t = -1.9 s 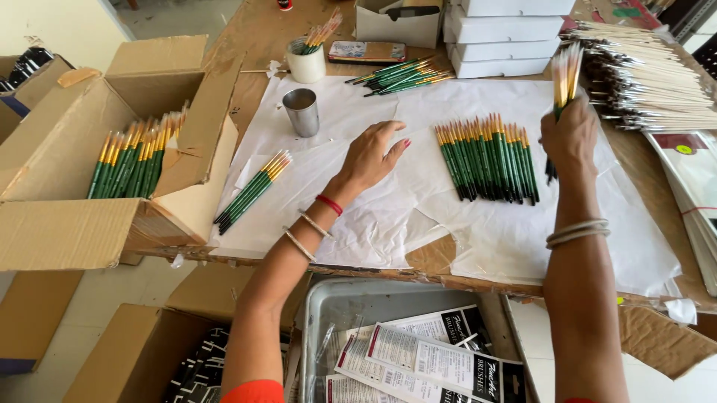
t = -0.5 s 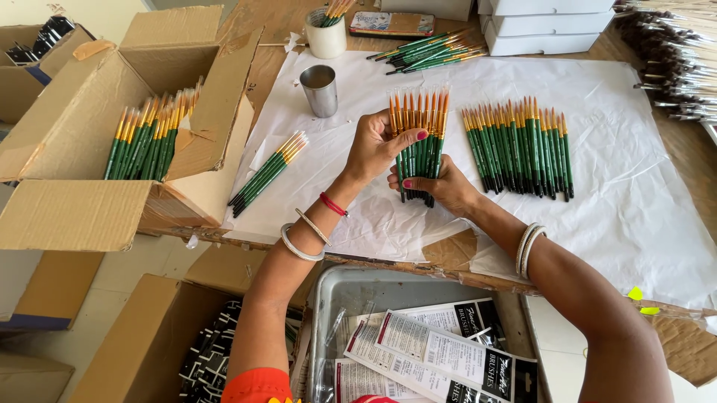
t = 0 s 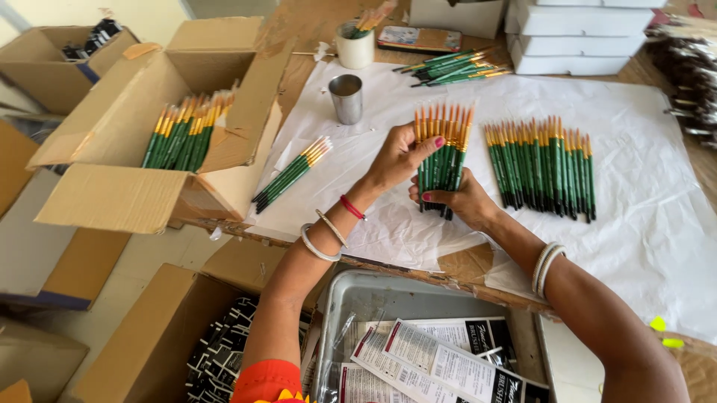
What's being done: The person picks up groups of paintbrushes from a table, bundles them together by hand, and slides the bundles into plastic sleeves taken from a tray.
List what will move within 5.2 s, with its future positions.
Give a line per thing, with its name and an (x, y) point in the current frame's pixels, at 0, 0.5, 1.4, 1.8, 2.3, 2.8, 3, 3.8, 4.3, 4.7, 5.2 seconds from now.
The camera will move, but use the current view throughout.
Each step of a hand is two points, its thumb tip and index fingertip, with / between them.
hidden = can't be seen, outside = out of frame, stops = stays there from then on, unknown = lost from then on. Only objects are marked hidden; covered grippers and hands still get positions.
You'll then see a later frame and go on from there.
bunch of green paintbrushes: (441, 160) (445, 158) (444, 158) (453, 155) (410, 199) (450, 168) (483, 138) (450, 152) (454, 152) (455, 152) (466, 143)
small bunch of green paintbrushes: hidden hidden hidden (396, 146) (368, 121) (449, 69) (414, 90) (407, 149) (412, 148) (379, 135) (339, 185)
single green paintbrush: hidden hidden hidden (401, 129) (385, 107) (469, 92) stops
left hand: (442, 141)/(446, 139) (439, 139)/(443, 138) (443, 142)/(439, 139) (413, 116)/(422, 123) (391, 90)/(390, 96) (486, 59)/(478, 37) (440, 50)/(441, 73) (437, 133)/(441, 131) (434, 129)/(442, 133) (402, 116)/(399, 125) (364, 200)/(347, 172)
right hand: (424, 197)/(417, 183) (425, 192)/(419, 178) (424, 193)/(415, 178) (427, 188)/(416, 167) (431, 197)/(416, 180) (444, 193)/(442, 188) (451, 159)/(445, 159) (423, 185)/(415, 168) (426, 185)/(415, 169) (428, 184)/(416, 166) (434, 178)/(425, 167)

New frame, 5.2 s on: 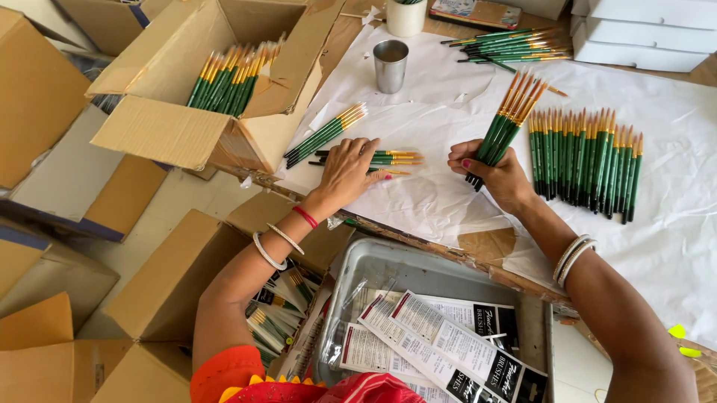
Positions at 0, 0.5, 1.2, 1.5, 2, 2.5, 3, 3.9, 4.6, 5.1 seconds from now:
bunch of green paintbrushes: (503, 131) (566, 150) (482, 217) (471, 214) (469, 215) (468, 215) (435, 192) (385, 196) (378, 188) (378, 188)
small bunch of green paintbrushes: (367, 160) (362, 156) (336, 168) stops
bunch of green paintbrushes: hidden hidden hidden hidden hidden hidden hidden (594, 186) (627, 182) (541, 224)
left hand: (390, 178)/(377, 148) (377, 161)/(372, 142) (492, 209)/(505, 189) (491, 194)/(501, 185) (485, 197)/(497, 185) (486, 212)/(501, 205) (443, 192)/(445, 185) (403, 206)/(403, 176) (381, 177)/(385, 155) (379, 170)/(387, 157)
right hand: (465, 164)/(457, 152) (537, 181)/(519, 175) (447, 239)/(439, 227) (446, 242)/(442, 223) (444, 246)/(438, 227) (440, 244)/(439, 230) (461, 236)/(468, 216) (627, 174)/(634, 172) (622, 185)/(640, 194) (512, 231)/(510, 225)

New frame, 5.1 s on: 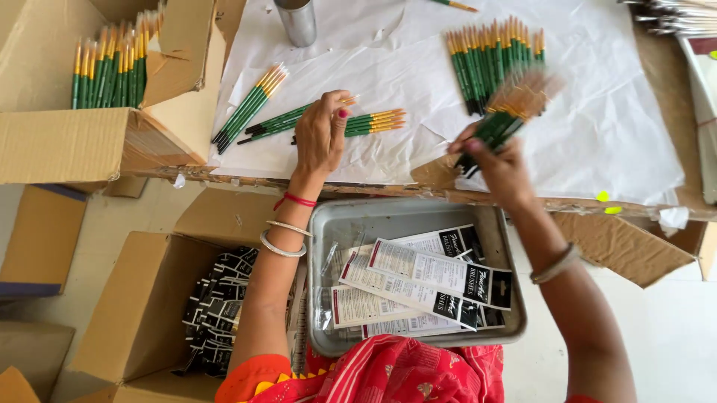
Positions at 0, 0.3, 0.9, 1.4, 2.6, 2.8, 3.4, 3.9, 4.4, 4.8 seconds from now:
bunch of green paintbrushes: (502, 123) (460, 96) (457, 109) (457, 105) (459, 103) (403, 96) (404, 143) (403, 128) (400, 134) (400, 134)
bunch of green paintbrushes: hidden hidden hidden hidden hidden hidden hidden (534, 77) (552, 68) (543, 107)
single green paintbrush: hidden hidden (488, 99) (484, 99) (479, 96) (500, 97) (544, 91) (546, 57) hidden hidden
left hand: (342, 108)/(345, 95) (384, 101)/(395, 92) (483, 94)/(490, 84) (483, 95)/(488, 86) (475, 99)/(474, 96) (437, 83)/(426, 97) (430, 162)/(408, 126) (424, 155)/(403, 126) (410, 134)/(403, 120) (396, 109)/(398, 107)
right hand: (479, 137)/(476, 132) (436, 146)/(432, 150) (434, 153)/(425, 141) (432, 154)/(424, 140) (432, 153)/(426, 148) (441, 146)/(433, 126) (520, 106)/(518, 103) (529, 58)/(558, 60) (555, 66)/(561, 68) (512, 114)/(508, 114)

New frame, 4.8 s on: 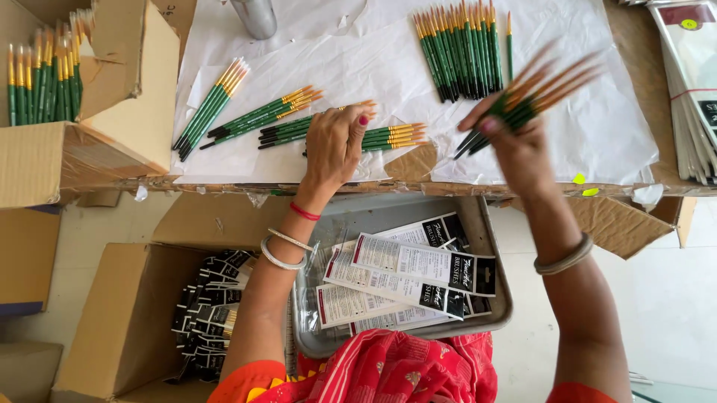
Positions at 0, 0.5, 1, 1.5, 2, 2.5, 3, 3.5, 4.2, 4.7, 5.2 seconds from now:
bunch of green paintbrushes: (521, 109) (470, 105) (468, 106) (467, 106) (463, 107) (463, 93) (455, 92) (490, 101) (476, 119) (459, 137) (447, 130)
single green paintbrush: hidden hidden hidden (469, 91) (470, 92) (471, 86) (485, 84) (520, 96) (573, 113) (568, 94) (471, 66)
left hand: (366, 116)/(370, 111) (435, 105)/(439, 92) (488, 99)/(492, 89) (483, 100)/(488, 84) (480, 99)/(487, 86) (473, 108)/(481, 103) (464, 104)/(476, 95) (504, 102)/(501, 96) (481, 127)/(470, 119) (469, 145)/(456, 128) (463, 88)/(462, 84)
right hand: (489, 116)/(485, 117) (438, 152)/(429, 148) (435, 156)/(429, 149) (436, 156)/(431, 147) (437, 156)/(431, 145) (438, 151)/(435, 149) (444, 146)/(440, 145) (446, 140)/(445, 140) (509, 128)/(519, 118) (505, 124)/(502, 113) (486, 130)/(455, 132)

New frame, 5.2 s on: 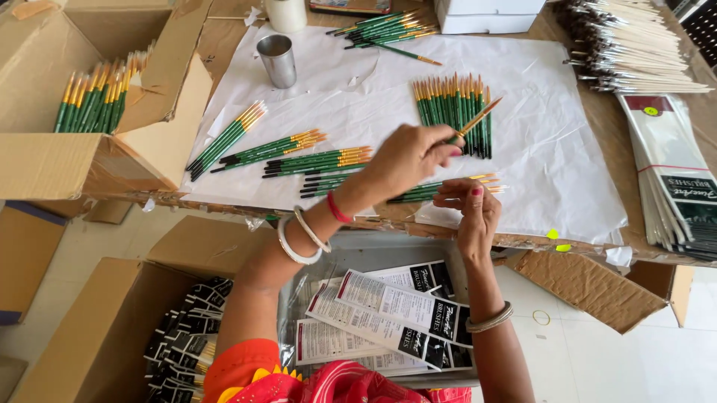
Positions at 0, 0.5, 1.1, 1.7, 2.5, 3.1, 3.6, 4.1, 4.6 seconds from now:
bunch of green paintbrushes: hidden (487, 107) (486, 115) (516, 98) (462, 161) (470, 161) (471, 160) (475, 159) (464, 158)
single green paintbrush: (462, 132) (412, 46) (400, 41) (400, 41) (400, 41) (400, 41) (400, 41) (400, 41) hidden
single green paintbrush: hidden hidden hidden hidden hidden hidden hidden (458, 149) (420, 76)
left hand: (451, 150)/(451, 147) (431, 30)/(431, 29) (403, 86)/(400, 83) (400, 88)/(397, 85) (423, 109)/(431, 106) (485, 172)/(498, 160) (475, 141)/(484, 137) (472, 148)/(471, 143) (401, 54)/(409, 52)
right hand: (472, 187)/(445, 187) (451, 178)/(440, 182) (477, 101)/(507, 100) (509, 92)/(517, 100) (436, 191)/(429, 192) (442, 201)/(438, 195) (443, 200)/(435, 187) (445, 198)/(439, 185) (440, 204)/(433, 188)

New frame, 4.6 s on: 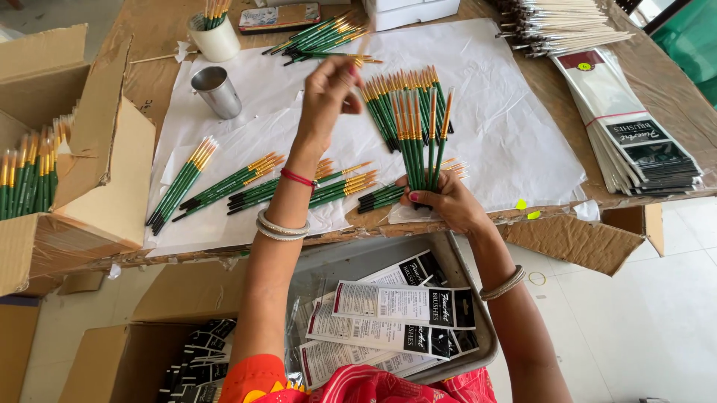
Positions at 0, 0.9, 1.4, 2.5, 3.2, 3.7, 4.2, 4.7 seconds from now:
bunch of green paintbrushes: (420, 151) (426, 145) (424, 144) (423, 146) (424, 130) (384, 109) (378, 103) (376, 102)
single green paintbrush: (361, 84) (339, 41) stops
single green paintbrush: (441, 143) (454, 144) (458, 144) (457, 146) (476, 144) (466, 87) (457, 88) (466, 94)
left hand: (338, 67)/(345, 65) (446, 136)/(450, 131) (443, 135)/(450, 129) (446, 138)/(455, 132) (442, 124)/(450, 135) (403, 83)/(390, 109) (396, 77)/(385, 101) (395, 77)/(385, 100)
right hand: (409, 197)/(399, 185) (412, 195)/(406, 181) (412, 197)/(404, 178) (411, 198)/(406, 181) (438, 169)/(427, 168) (452, 85)/(464, 86) (435, 89)/(454, 86) (438, 95)/(458, 87)

